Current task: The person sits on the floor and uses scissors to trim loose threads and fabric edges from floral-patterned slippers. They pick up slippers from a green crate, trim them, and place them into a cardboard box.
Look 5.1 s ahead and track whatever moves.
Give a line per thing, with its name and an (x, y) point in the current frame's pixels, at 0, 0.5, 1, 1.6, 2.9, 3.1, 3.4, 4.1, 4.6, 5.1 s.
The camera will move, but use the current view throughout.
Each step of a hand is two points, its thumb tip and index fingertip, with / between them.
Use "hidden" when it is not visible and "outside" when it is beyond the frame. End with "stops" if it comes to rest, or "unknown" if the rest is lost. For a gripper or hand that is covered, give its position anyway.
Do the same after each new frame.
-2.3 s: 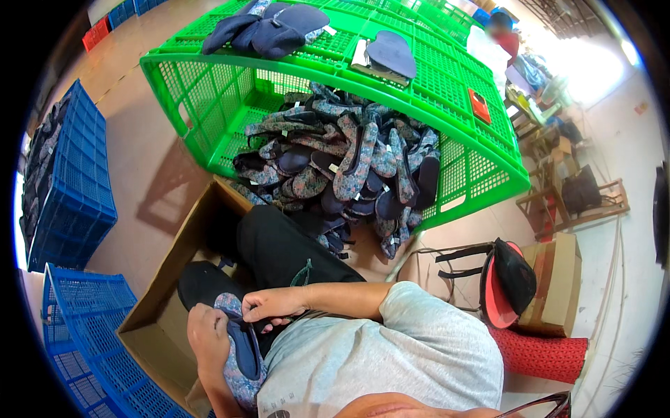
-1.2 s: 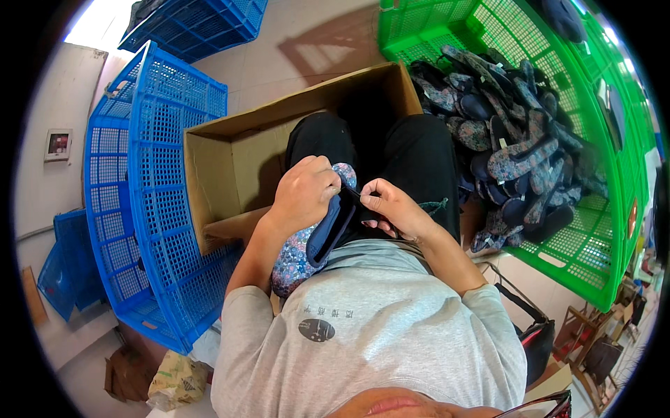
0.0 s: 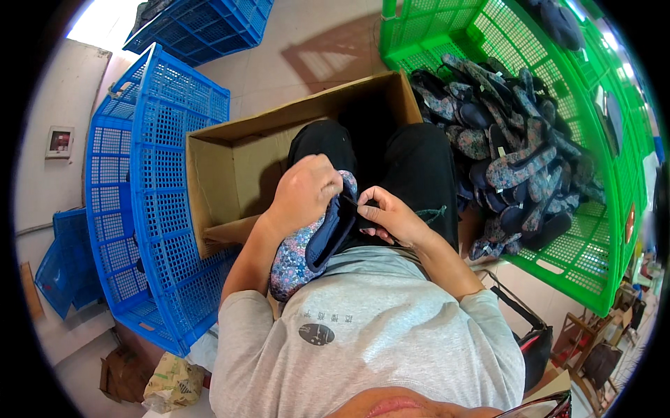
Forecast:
navy slipper with floral lining: (312, 240) (315, 224) (311, 220) (320, 197) (346, 214) (343, 218) (337, 216) (321, 192) (308, 173) (309, 168)
small black thread scissors: (356, 206) (355, 212) (362, 199) (359, 159) (382, 161) (376, 169) (364, 163) (365, 170) (386, 169) (378, 178)
left hand: (335, 184)/(334, 186) (342, 128)/(347, 114) (310, 191)/(327, 150) (316, 147)/(317, 128) (342, 168)/(349, 154) (342, 181)/(344, 174) (336, 187)/(343, 186) (274, 170)/(291, 154) (265, 175)/(267, 160) (314, 179)/(315, 172)
right hand: (360, 208)/(361, 208) (356, 224)/(352, 208) (343, 213)/(345, 203) (337, 178)/(360, 140) (381, 172)/(377, 164) (375, 185)/(369, 180) (358, 183)/(350, 175) (353, 179)/(344, 171) (364, 181)/(362, 159) (350, 192)/(359, 170)

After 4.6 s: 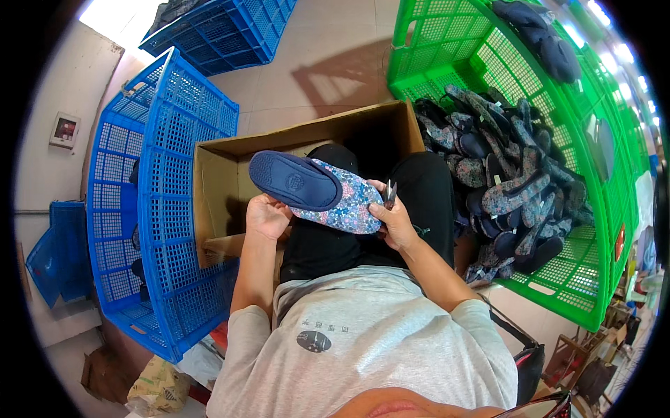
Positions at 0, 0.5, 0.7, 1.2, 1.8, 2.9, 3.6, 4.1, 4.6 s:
navy slipper with floral lining: (317, 193) (319, 189) (319, 190) (316, 189) (312, 199) (314, 205) (314, 207) (313, 205) (317, 196)
small black thread scissors: (390, 194) (383, 203) (380, 205) (376, 200) (367, 210) (381, 192) (375, 206) (373, 205) (382, 207)
left hand: (274, 192)/(277, 177) (324, 200)/(324, 193) (329, 203)/(330, 194) (331, 201)/(330, 196) (343, 207)/(347, 195) (354, 195)/(351, 194) (358, 192)/(353, 191) (359, 190)/(355, 190) (371, 148)/(368, 146)
right hand: (370, 205)/(368, 184) (357, 214)/(366, 194) (354, 220)/(363, 200) (352, 209)/(361, 199) (348, 221)/(356, 205) (384, 197)/(379, 182) (371, 219)/(365, 203) (370, 213)/(365, 205) (365, 220)/(364, 199)

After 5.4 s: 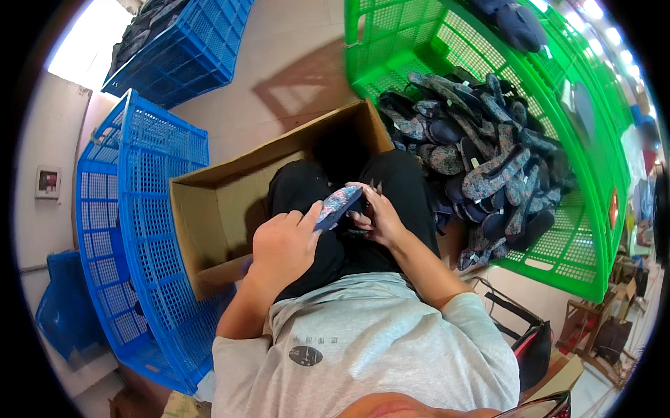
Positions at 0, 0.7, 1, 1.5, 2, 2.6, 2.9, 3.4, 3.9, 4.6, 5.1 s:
navy slipper with floral lining: (327, 212) (319, 231) (321, 234) (320, 237) (318, 236) (319, 236) (318, 236) (317, 265) (306, 267) (366, 174) (335, 215)
small black thread scissors: (376, 190) (368, 202) (368, 204) (368, 201) (349, 210) (352, 213) (359, 204) (364, 217) (359, 230) (426, 161) hidden
left hand: (313, 242)/(319, 210) (322, 215)/(326, 203) (325, 213)/(324, 210) (323, 209)/(323, 206) (329, 209)/(327, 207) (330, 211)/(328, 209) (328, 210)/(326, 208) (334, 218)/(329, 218) (305, 160)/(308, 150) (350, 187)/(354, 178) (310, 202)/(328, 195)
right hand: (366, 187)/(348, 185) (348, 211)/(347, 200) (348, 215)/(346, 203) (367, 206)/(364, 196) (354, 223)/(359, 206) (356, 222)/(361, 209) (356, 213)/(360, 203) (350, 231)/(345, 225) (345, 246)/(341, 243) (401, 175)/(407, 161) (342, 230)/(350, 211)

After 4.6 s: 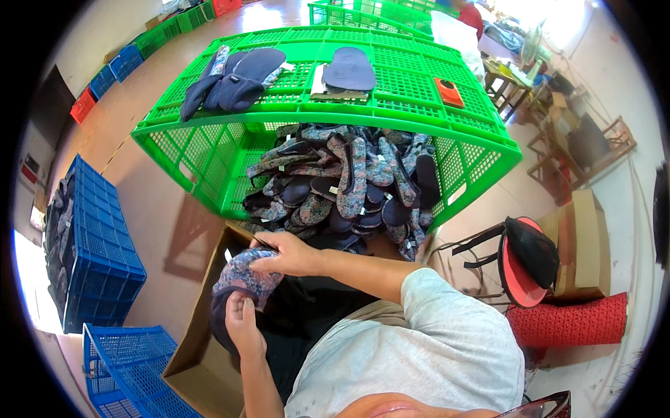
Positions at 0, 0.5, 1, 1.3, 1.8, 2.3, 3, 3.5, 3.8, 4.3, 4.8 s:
navy slipper with floral lining: (243, 284) (254, 323) (252, 334) (249, 331) (246, 330) (243, 328) (243, 333) (238, 334) (238, 335) (239, 334) (247, 332)
small black thread scissors: (264, 243) hidden hidden hidden hidden hidden (230, 309) (241, 313) (249, 316) (247, 315) (257, 309)
left hand: (245, 299)/(244, 290) (236, 327)/(246, 313) (238, 354)/(238, 354) (230, 347)/(228, 351) (226, 346)/(225, 347) (240, 353)/(236, 349) (237, 349)/(235, 347) (237, 352)/(232, 353) (226, 351)/(223, 350) (246, 341)/(231, 335) (251, 343)/(237, 336)
right hand: (255, 268)/(255, 255) (260, 330)/(256, 313) (257, 362)/(249, 348) (245, 348)/(240, 335) (231, 337)/(233, 331) (224, 329)/(227, 325) (226, 322)/(228, 310) (234, 325)/(239, 319) (241, 330)/(245, 329) (239, 327)/(240, 327) (259, 323)/(250, 310)

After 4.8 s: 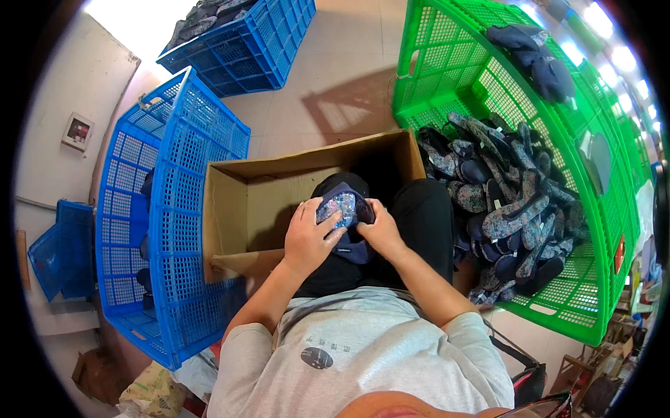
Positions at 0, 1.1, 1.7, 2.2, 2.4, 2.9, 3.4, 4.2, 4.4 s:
navy slipper with floral lining: (343, 217) (329, 210) (324, 231) (317, 229) (317, 227) (350, 219) (342, 220) (363, 196) (366, 197)
small black thread scissors: (370, 211) hidden (375, 225) (376, 222) (375, 242) (411, 189) (406, 189) (409, 225) (422, 222)
left hand: (339, 229)/(338, 214) (315, 183)/(313, 180) (279, 193)/(288, 172) (280, 188)/(274, 175) (272, 183)/(273, 181) (279, 189)/(289, 195) (264, 192)/(277, 193) (304, 197)/(308, 187) (308, 212)/(316, 207)
right hand: (357, 222)/(362, 205) (353, 223)/(347, 209) (367, 241)/(360, 232) (374, 231)/(361, 214) (363, 257)/(365, 251) (389, 188)/(391, 190) (388, 186)/(386, 193) (425, 196)/(415, 194) (443, 182)/(431, 179)

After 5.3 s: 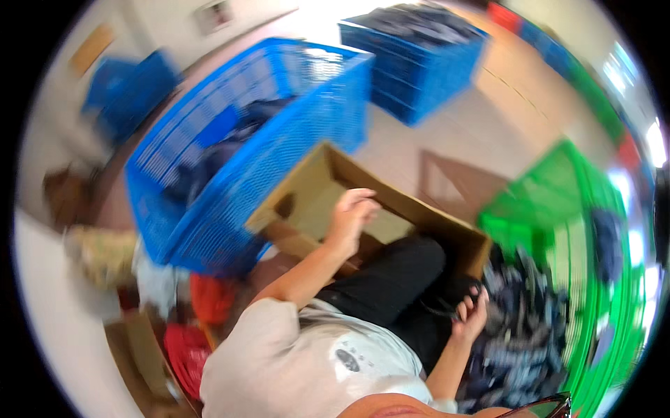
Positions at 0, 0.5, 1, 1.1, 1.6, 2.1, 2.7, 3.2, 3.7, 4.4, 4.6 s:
small black thread scissors: (466, 305) (487, 337) (489, 357) (488, 349) (491, 331) (413, 300) (434, 292) (447, 294) (427, 289) (429, 284) (430, 281)
navy slipper with floral lining: (517, 344) (517, 344) (511, 342) (511, 335) (521, 310) (409, 267) (371, 297) (379, 299) (384, 296) (397, 286) (398, 284)
left hand: (369, 203)/(372, 194) (405, 257)/(410, 254) (412, 259)/(415, 255) (412, 260)/(416, 256) (415, 261)/(420, 256) (400, 271)/(415, 235) (394, 292)/(412, 279) (399, 290)/(404, 279) (402, 286)/(403, 282) (418, 279)/(418, 275) (421, 275)/(421, 272)
right hand: (484, 294)/(482, 285) (492, 335)/(495, 331) (492, 347)/(494, 354) (491, 339)/(491, 345) (507, 320)/(504, 323) (412, 299)/(408, 292) (419, 291)/(420, 281) (434, 291)/(437, 280) (430, 287)/(426, 284) stops

